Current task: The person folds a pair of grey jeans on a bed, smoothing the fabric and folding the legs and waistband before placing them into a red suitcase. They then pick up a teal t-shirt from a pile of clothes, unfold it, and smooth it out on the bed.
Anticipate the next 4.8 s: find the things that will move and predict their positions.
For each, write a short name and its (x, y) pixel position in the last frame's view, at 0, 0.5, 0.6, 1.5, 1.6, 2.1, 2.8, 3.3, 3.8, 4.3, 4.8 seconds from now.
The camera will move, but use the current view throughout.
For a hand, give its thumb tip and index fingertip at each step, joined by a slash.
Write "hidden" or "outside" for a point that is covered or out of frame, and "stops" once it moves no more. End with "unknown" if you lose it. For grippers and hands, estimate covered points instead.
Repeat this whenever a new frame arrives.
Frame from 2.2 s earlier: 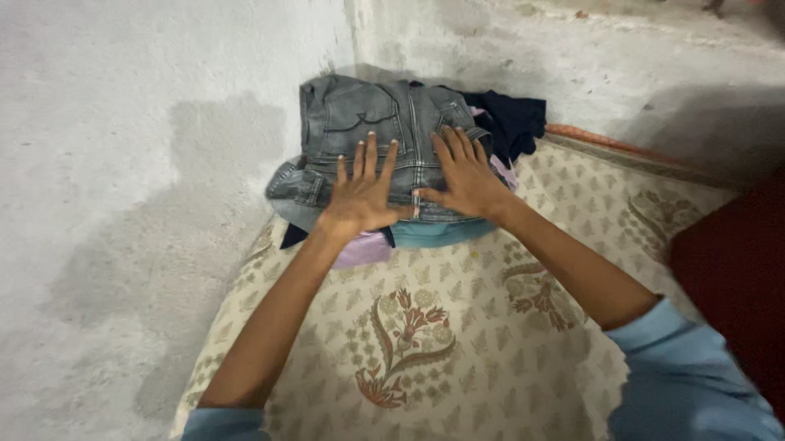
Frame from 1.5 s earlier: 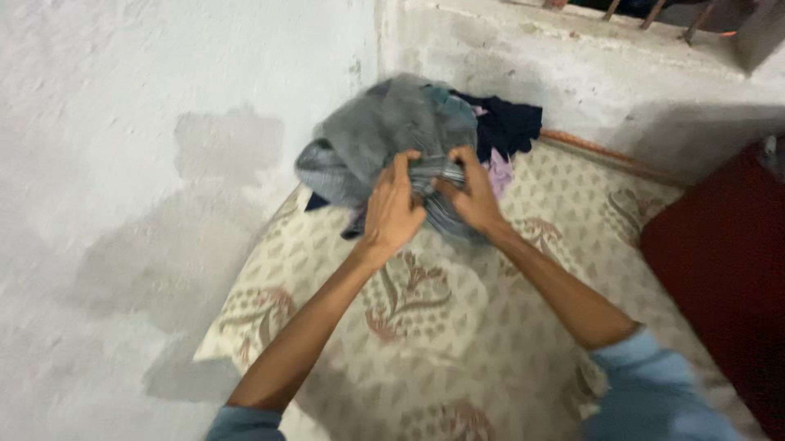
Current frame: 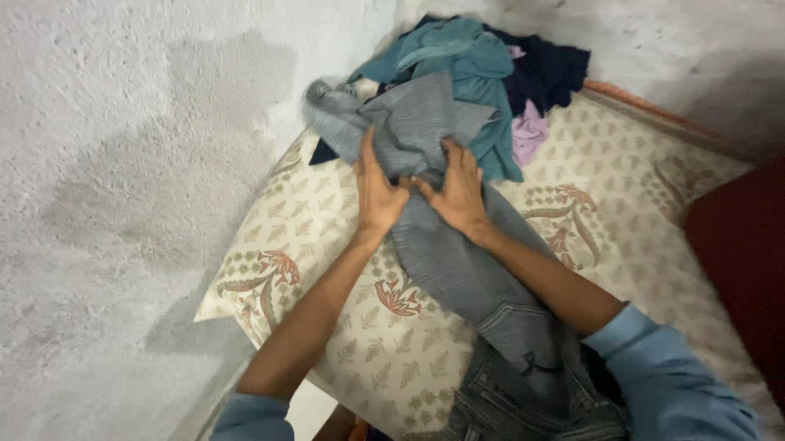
grey jeans: (472, 269) (540, 312) (561, 328) (532, 324) (529, 325) outside (650, 307) (607, 226) (514, 168) (538, 179) (608, 237)
left hand: (404, 177)/(366, 126) (514, 270)/(576, 231) (570, 313)/(656, 294) outside/(541, 411) outside/(547, 414) outside (590, 312)/(598, 289) (641, 136)/(633, 138) (495, 122)/(449, 89) (519, 192)/(497, 164) (583, 248)/(574, 186)
right hand: (416, 183)/(447, 138) (547, 229)/(535, 209) (609, 258)/(594, 241) outside/(631, 407) outside/(631, 404) outside/(733, 417) outside (743, 198)/outside (592, 168)/(622, 166) (570, 203)/(570, 211) (742, 229)/(727, 222)

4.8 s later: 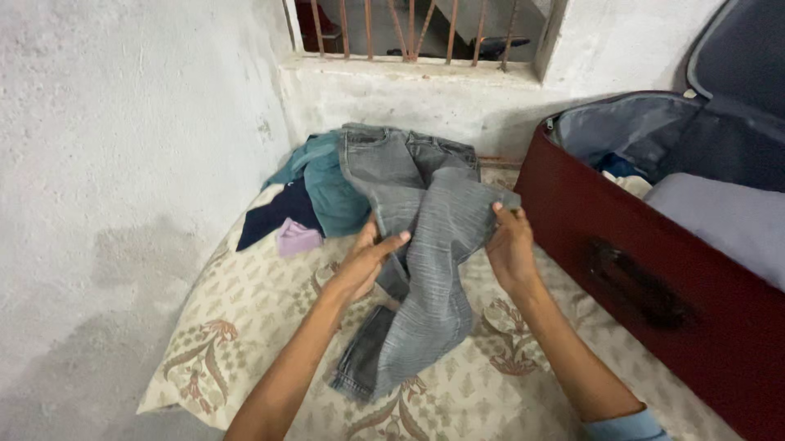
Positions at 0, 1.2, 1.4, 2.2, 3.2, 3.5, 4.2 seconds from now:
grey jeans: (427, 233) (432, 273) (409, 276) (372, 290) (402, 244) (394, 231) (378, 267)
left hand: (411, 241)/(404, 213) (291, 281)/(299, 269) (295, 294)/(298, 284) (285, 383)/(252, 348) (349, 160)/(334, 152) (325, 168)/(305, 154) (331, 245)/(313, 219)
right hand: (495, 206)/(496, 208) (417, 315)/(414, 280) (384, 320)/(386, 309) (445, 354)/(430, 317) (468, 170)/(479, 168) (460, 167)/(471, 162) (466, 236)/(472, 218)

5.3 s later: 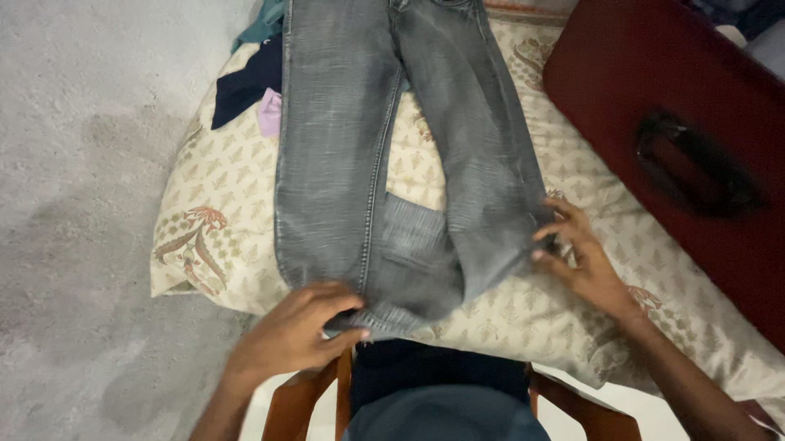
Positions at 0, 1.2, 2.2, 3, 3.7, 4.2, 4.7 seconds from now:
grey jeans: (386, 159) (445, 153) (423, 166) (370, 149) (370, 157) (374, 142) (397, 122)
left hand: (362, 334)/(362, 312) (474, 240)/(478, 199) (372, 369)/(383, 343) (340, 319)/(319, 267) (341, 378)/(285, 304) (295, 360)/(280, 307) (292, 48)/(271, 29)
right hand: (536, 255)/(535, 234) (581, 244)/(579, 228) (550, 316)/(546, 299) (392, 294)/(406, 278) (413, 314)/(419, 266) (461, 327)/(431, 276) (466, 32)/(495, 14)

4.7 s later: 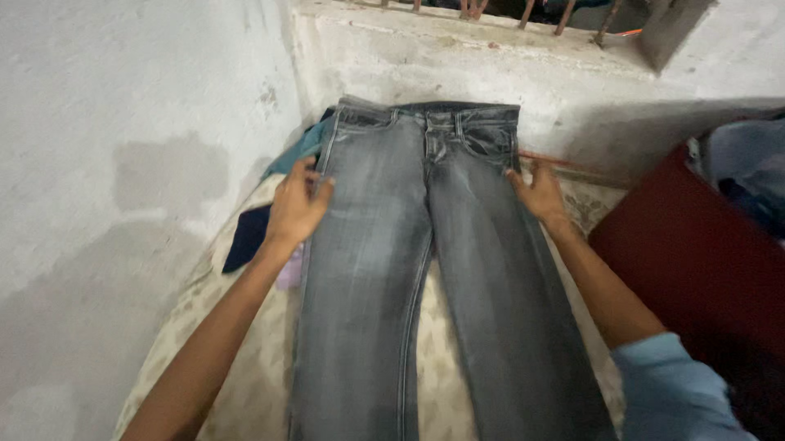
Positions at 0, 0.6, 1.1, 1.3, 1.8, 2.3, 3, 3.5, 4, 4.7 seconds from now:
grey jeans: (429, 257) (426, 233) (433, 256) (422, 256) (413, 314) (413, 314) (416, 273) (424, 254) (453, 226) (463, 275)
left hand: (329, 182)/(310, 160) (355, 124)/(338, 130) (368, 142)/(336, 118) (366, 234)/(342, 193) outside/(397, 378) outside (329, 284)/(313, 252) (336, 307)/(309, 263) (366, 321)/(343, 284) (512, 350)/(508, 301)
right hand: (505, 169)/(534, 153) (504, 129)/(512, 136) (499, 171)/(529, 153) (493, 224)/(517, 198) (534, 397)/(534, 338) outside (364, 171)/(384, 163) (336, 149)/(350, 141) (477, 87)/(480, 93) (494, 187)/(504, 166)

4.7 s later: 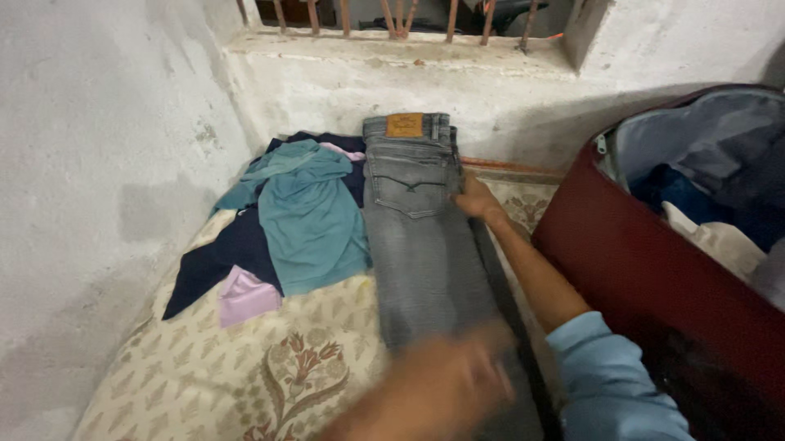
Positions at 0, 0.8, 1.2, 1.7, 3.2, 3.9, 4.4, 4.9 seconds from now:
grey jeans: (435, 288) (441, 285) (454, 295) (462, 297) (475, 330) (488, 365) (487, 377) (491, 381)
left hand: (453, 370)/(449, 319) (426, 210)/(416, 187) (443, 272)/(428, 239) (477, 311)/(458, 265) (440, 276)/(429, 250) outside outside outside
right hand: (453, 198)/(461, 176) (433, 203)/(444, 180) (466, 199)/(479, 197) (482, 212)/(495, 211) (488, 261)/(511, 237) (564, 401)/(558, 367) (566, 427)/(565, 381) outside/(585, 403)

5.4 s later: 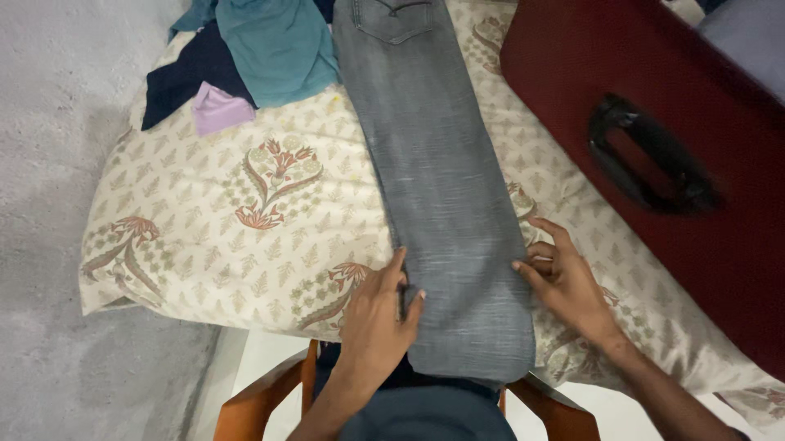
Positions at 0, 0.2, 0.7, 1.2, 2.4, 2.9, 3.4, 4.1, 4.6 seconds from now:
grey jeans: (442, 178) (443, 181) (435, 189) (440, 191) (431, 149) (426, 136) (424, 128) (437, 165) (443, 148)
left hand: (419, 295)/(400, 247) (419, 295)/(391, 244) (412, 378)/(383, 338) (438, 381)/(416, 346) (391, 269)/(453, 265) (426, 278)/(400, 237) (427, 291)/(420, 246) (407, 198)/(390, 148) (411, 165)/(410, 145)
right hand: (517, 267)/(532, 218) (523, 272)/(534, 226) (532, 361)/(547, 330) (522, 398)/(530, 374) (619, 261)/(549, 256) (504, 245)/(516, 230) (522, 266)/(521, 256) (485, 202)/(504, 164) (469, 147)/(483, 127)

